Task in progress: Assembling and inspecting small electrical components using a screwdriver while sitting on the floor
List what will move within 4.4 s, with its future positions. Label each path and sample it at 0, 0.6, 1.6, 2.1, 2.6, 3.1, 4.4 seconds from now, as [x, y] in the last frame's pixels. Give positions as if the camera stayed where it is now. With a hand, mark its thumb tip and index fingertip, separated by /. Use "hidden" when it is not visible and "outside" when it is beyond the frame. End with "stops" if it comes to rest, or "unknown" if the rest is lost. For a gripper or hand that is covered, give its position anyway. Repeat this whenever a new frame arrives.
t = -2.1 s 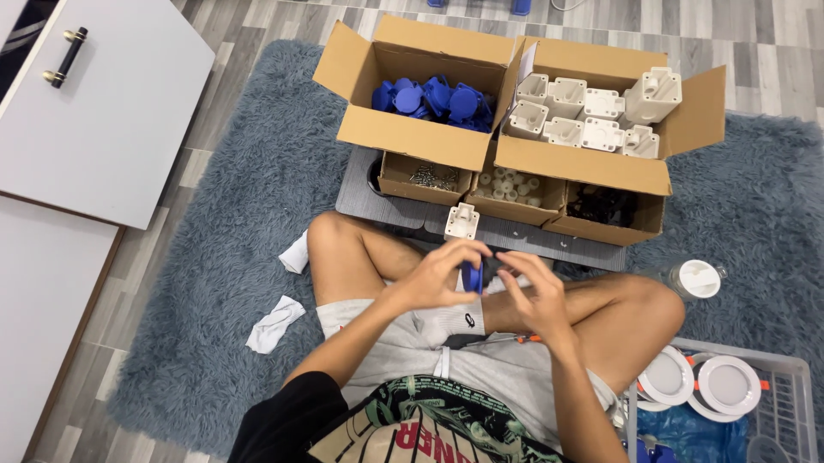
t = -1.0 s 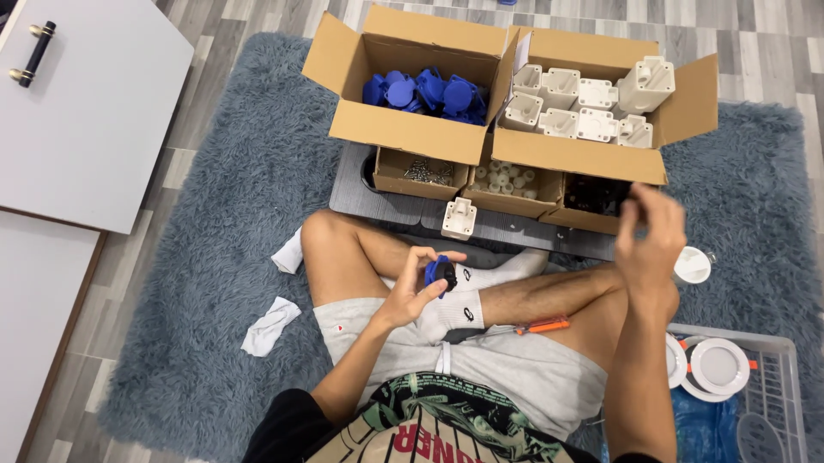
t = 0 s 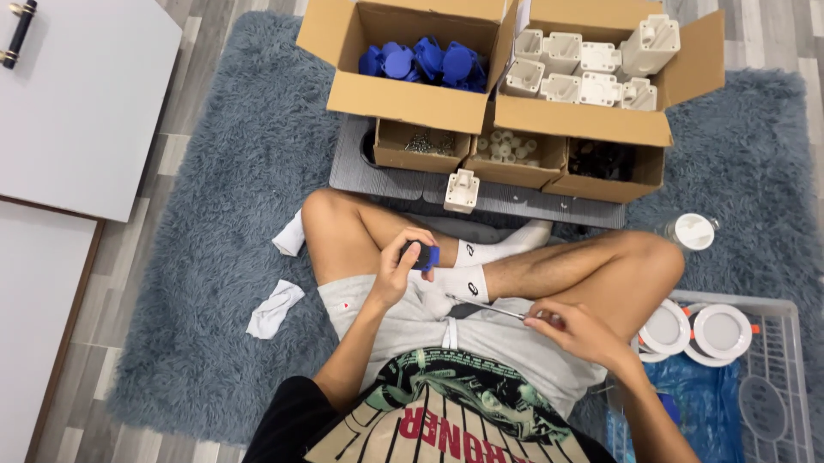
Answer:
blue socket with hinged lid and black back: [420, 256] [414, 293] [419, 309] [420, 285] [424, 262] [420, 262] [414, 261]
orange-handled screwdriver: [530, 318] [508, 352] [512, 377] [500, 354] [487, 334] [481, 330] [478, 331]
left hand: [414, 243]/[431, 243] [435, 284]/[432, 284] [434, 304]/[433, 303] [438, 276]/[431, 287] [442, 253]/[436, 262] [437, 250]/[432, 261] [433, 250]/[426, 263]
right hand: [534, 327]/[528, 318] [512, 354]/[508, 334] [525, 367]/[526, 347] [503, 347]/[503, 331] [495, 322]/[484, 325] [486, 321]/[477, 319] [477, 328]/[479, 312]

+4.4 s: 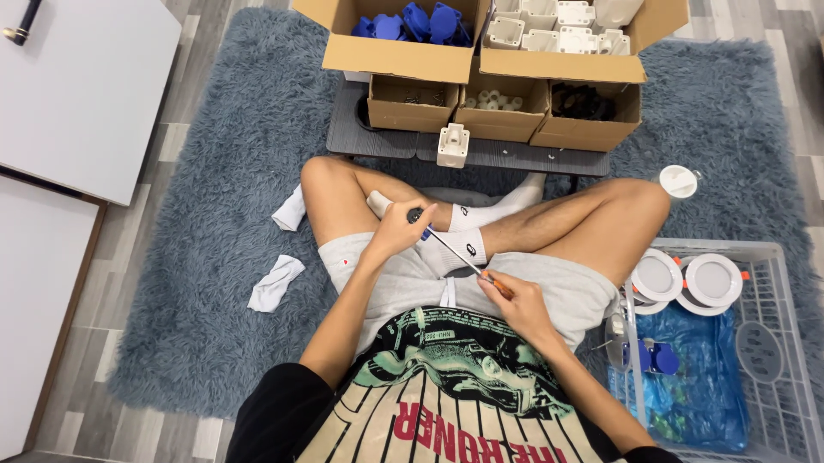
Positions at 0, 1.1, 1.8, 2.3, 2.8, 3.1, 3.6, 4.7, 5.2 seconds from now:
blue socket with hinged lid and black back: [418, 220] [411, 215] [421, 214] [411, 214] [412, 214] [411, 216] [421, 223] [469, 254] [465, 262]
orange-handled screwdriver: [483, 274] [482, 276] [484, 274] [475, 279] [476, 276] [474, 273] [498, 274] [529, 247] [529, 247]
left hand: [436, 208]/[430, 222] [431, 204]/[423, 214] [436, 203]/[430, 217] [427, 201]/[422, 217] [427, 201]/[421, 217] [426, 205]/[418, 219] [440, 241]/[431, 210] [465, 224]/[480, 240] [461, 227]/[477, 265]
right hand: [482, 286]/[482, 271] [485, 286]/[479, 272] [483, 282]/[478, 274] [480, 275]/[470, 283] [481, 273]/[469, 278] [473, 277]/[466, 288] [508, 287]/[502, 274] [461, 270]/[472, 231] [500, 248]/[484, 245]

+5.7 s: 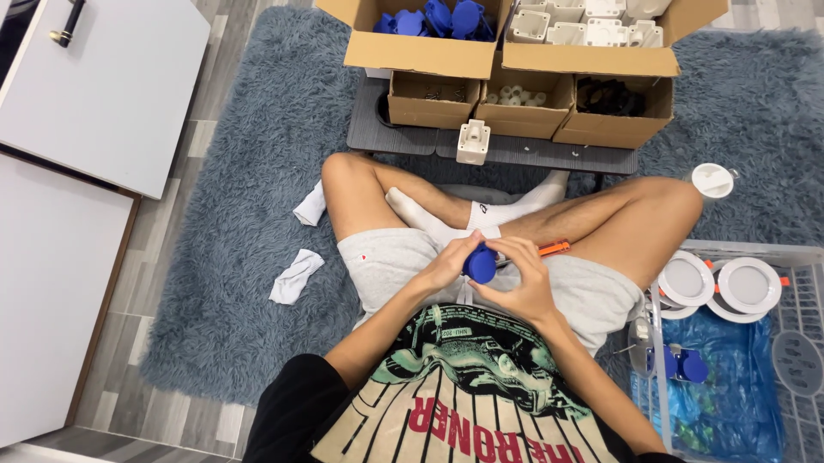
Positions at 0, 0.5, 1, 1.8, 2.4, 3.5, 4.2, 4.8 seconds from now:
blue socket with hinged lid and black back: [482, 264] [480, 269] [481, 266] [481, 264] [483, 247] [488, 246] stops
left hand: [477, 233]/[495, 255] [480, 236]/[494, 275] [483, 235]/[500, 257] [480, 238]/[493, 258] [492, 256]/[494, 232] [490, 264]/[493, 228] [486, 251]/[491, 229] [490, 270]/[495, 243]
right hand: [471, 281]/[486, 244] [519, 246]/[499, 243] [465, 280]/[485, 244] [488, 288]/[493, 252] [476, 274]/[501, 240] [496, 258]/[502, 230] [493, 260]/[496, 240] [500, 257]/[502, 234]

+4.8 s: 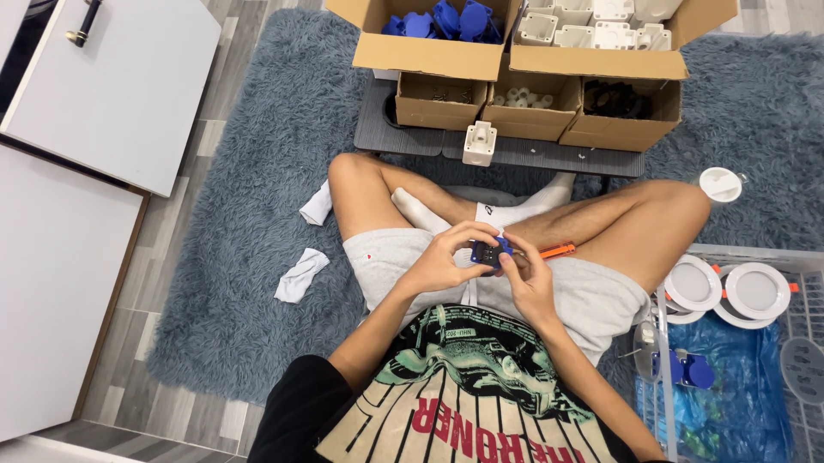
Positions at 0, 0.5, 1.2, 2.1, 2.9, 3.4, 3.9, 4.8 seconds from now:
left hand: [493, 270]/[497, 243] [488, 251]/[492, 233] [493, 273]/[495, 232] [496, 269]/[487, 244] [476, 234]/[499, 249] [476, 234]/[497, 250] [486, 244]/[499, 234] [485, 246]/[502, 234]
right hand: [503, 258]/[505, 234] [492, 262]/[494, 246] [500, 256]/[503, 234] [509, 254]/[509, 229] [497, 274]/[497, 247] [478, 286]/[494, 248] [473, 274]/[499, 236] [503, 258]/[538, 282]

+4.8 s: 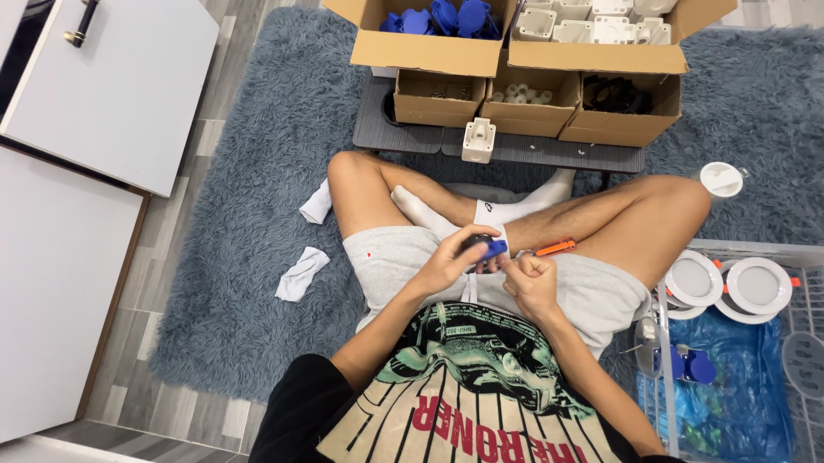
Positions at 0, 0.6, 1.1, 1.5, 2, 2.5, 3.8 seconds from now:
left hand: [484, 245]/[502, 233] [500, 275]/[502, 242] [500, 270]/[500, 235] [490, 246]/[497, 230] [496, 263]/[495, 231] [497, 268]/[497, 232] [493, 264]/[480, 239]
right hand: [503, 256]/[539, 281] [525, 242]/[515, 256] [504, 251]/[504, 239] [503, 250]/[503, 234] [510, 248]/[505, 226] [502, 250]/[501, 232] [501, 252]/[499, 229]

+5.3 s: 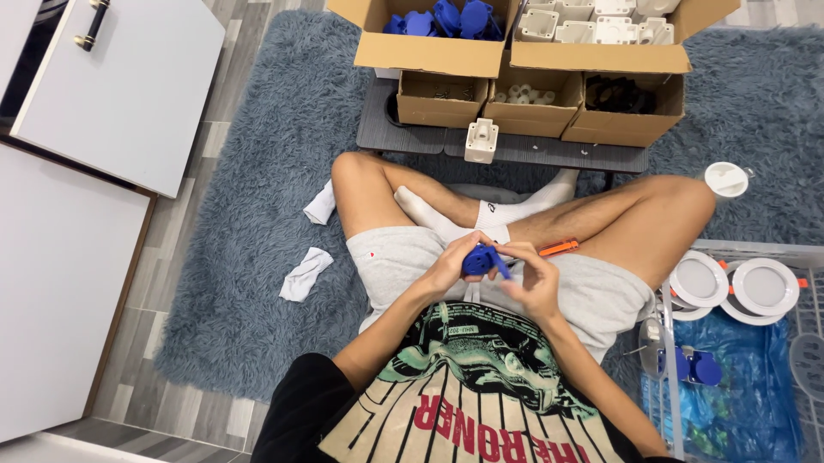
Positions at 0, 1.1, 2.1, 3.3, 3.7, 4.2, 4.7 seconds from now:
blue socket with hinged lid and black back: [482, 261] [493, 253] [480, 238] [447, 61] hidden hidden hidden
left hand: [477, 230]/[497, 247] [487, 236]/[502, 229] [473, 233]/[493, 210] [469, 81]/[460, 41] [436, 50]/[427, 49] [489, 170]/[471, 129] [503, 169]/[483, 130]
right hand: [493, 288]/[498, 250] [476, 275]/[506, 236] [504, 253]/[540, 283] [509, 253]/[501, 259] [517, 235]/[516, 233] [526, 173]/[540, 151] [528, 158]/[525, 153]

